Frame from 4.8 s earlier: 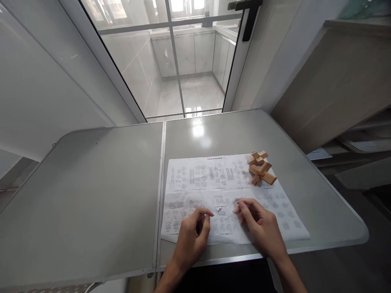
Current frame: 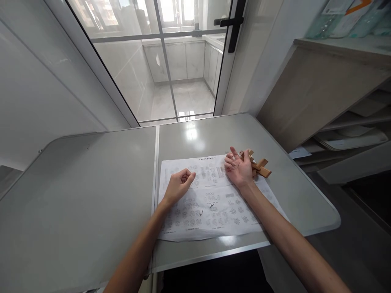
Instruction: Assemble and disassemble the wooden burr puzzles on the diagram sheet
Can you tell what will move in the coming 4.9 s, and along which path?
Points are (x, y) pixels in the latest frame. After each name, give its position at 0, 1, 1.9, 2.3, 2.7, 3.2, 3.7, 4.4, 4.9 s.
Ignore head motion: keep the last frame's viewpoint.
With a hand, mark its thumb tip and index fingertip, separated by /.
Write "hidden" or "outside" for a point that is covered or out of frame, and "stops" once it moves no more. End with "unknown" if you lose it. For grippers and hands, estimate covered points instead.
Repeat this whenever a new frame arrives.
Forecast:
light wooden block burr puzzle: (246, 156) (209, 170) (198, 182) (198, 185) (192, 175) (195, 178) (192, 178) (194, 181) (194, 182)
left hand: (196, 173)/(189, 183) (194, 174)/(192, 181) (199, 194)/(199, 171) (202, 200)/(199, 173) (202, 186)/(189, 168) (205, 188)/(193, 171) (201, 183)/(192, 172) (205, 190)/(193, 172) (206, 190)/(194, 173)
right hand: (247, 147)/(233, 149) (208, 180)/(217, 188) (201, 191)/(203, 203) (200, 196)/(207, 205) (200, 178)/(197, 179) (201, 174)/(204, 179) (201, 180)/(201, 179) (203, 185)/(205, 188) (204, 185)/(203, 186)

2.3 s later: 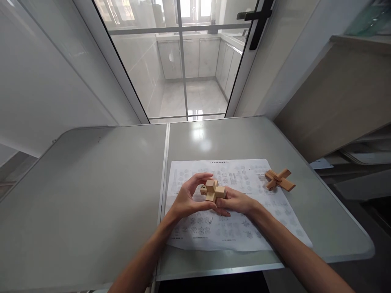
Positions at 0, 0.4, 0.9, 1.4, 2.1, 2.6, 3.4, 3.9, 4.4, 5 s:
light wooden block burr puzzle: (213, 191) (206, 180) (209, 183) (205, 182) (207, 186) (208, 187) (208, 187) (209, 187) (210, 187) (206, 179)
left hand: (216, 208)/(212, 177) (215, 192)/(202, 170) (218, 193)/(205, 174) (214, 188)/(203, 174) (219, 196)/(207, 176) (219, 196)/(208, 177) (220, 198)/(209, 176) (221, 197)/(210, 177) (222, 198)/(211, 176) (214, 187)/(206, 172)
right hand: (213, 203)/(220, 213) (214, 183)/(209, 183) (215, 179)/(217, 183) (215, 185)/(214, 183) (215, 190)/(217, 194) (216, 190)/(215, 191) (216, 189)/(216, 192) (217, 190)/(216, 192) (217, 190)/(219, 193) (215, 187)/(216, 187)

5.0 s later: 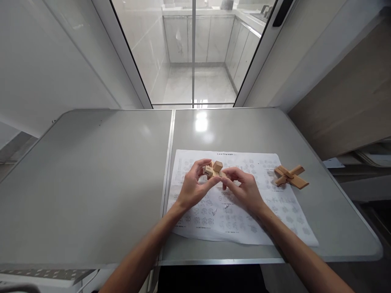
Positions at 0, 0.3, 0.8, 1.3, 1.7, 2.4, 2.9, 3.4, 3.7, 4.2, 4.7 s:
left hand: (221, 178)/(213, 163) (221, 179)/(213, 164) (222, 179)/(215, 166) (222, 180)/(218, 168) (212, 166)/(216, 164) (201, 157)/(213, 162) (200, 160)/(207, 160) (215, 173)/(210, 158) (217, 175)/(211, 159) stops
right hand: (222, 178)/(222, 179) (222, 179)/(223, 180) (222, 180)/(223, 181) (222, 179)/(224, 181) (217, 184)/(225, 167) (219, 180)/(228, 160) (214, 181)/(218, 165) (222, 178)/(223, 168) (222, 179)/(219, 177) (219, 181)/(220, 183) (220, 180)/(221, 183)

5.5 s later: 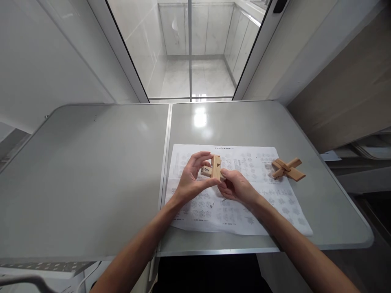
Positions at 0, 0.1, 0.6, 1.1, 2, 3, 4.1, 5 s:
left hand: (220, 182)/(210, 156) (222, 183)/(211, 155) (225, 182)/(217, 161) (224, 181)/(216, 161) (220, 180)/(219, 162) (216, 178)/(210, 162) (211, 182)/(209, 163) (212, 188)/(215, 167)
right hand: (221, 168)/(228, 189) (221, 167)/(228, 187) (224, 164)/(232, 183) (223, 165)/(234, 185) (222, 170)/(227, 170) (234, 155)/(229, 170) (220, 164)/(217, 162) (218, 167)/(213, 168)

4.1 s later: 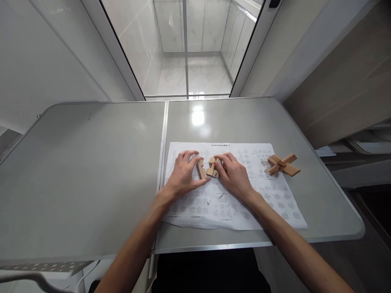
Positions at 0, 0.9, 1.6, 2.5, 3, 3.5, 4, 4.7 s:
light wooden block burr puzzle: (208, 168) (208, 173) (207, 175) (178, 154) (176, 153) (180, 153) stops
left hand: (208, 179)/(205, 161) (209, 186)/(211, 164) (213, 185)/(212, 166) (186, 157)/(176, 146) (188, 157)/(171, 140) (191, 157)/(182, 142) (192, 157)/(185, 144) (191, 157)/(186, 145)
right hand: (216, 161)/(213, 160) (214, 165)/(210, 166) (215, 163)/(212, 163) (213, 166)/(211, 163) (255, 143)/(241, 151) (289, 145)/(267, 150) (265, 149)/(267, 152) (263, 146)/(262, 152)

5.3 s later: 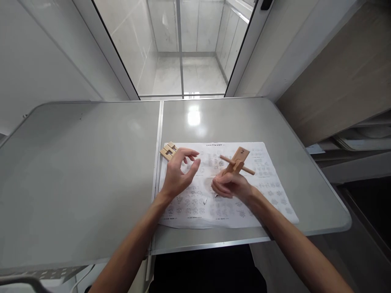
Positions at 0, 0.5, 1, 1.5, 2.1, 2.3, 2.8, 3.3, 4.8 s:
brown wooden cross burr puzzle: (236, 164) (221, 174) (207, 163) (207, 163) (208, 170) (208, 168) (205, 167) (197, 158) (205, 168)
left hand: (199, 160)/(198, 157) (222, 186)/(224, 166) (210, 173)/(209, 153) (213, 179)/(206, 150) (211, 185)/(207, 150) (208, 179)/(207, 150) (208, 178)/(205, 149) (206, 172)/(192, 140) (206, 171)/(213, 159)
right hand: (218, 180)/(231, 193) (213, 200)/(227, 206) (208, 170)/(212, 186) (208, 170)/(213, 183) (210, 174)/(213, 182) (210, 171)/(205, 165) (216, 159)/(210, 159) (216, 157)/(215, 156) (211, 169)/(204, 159)

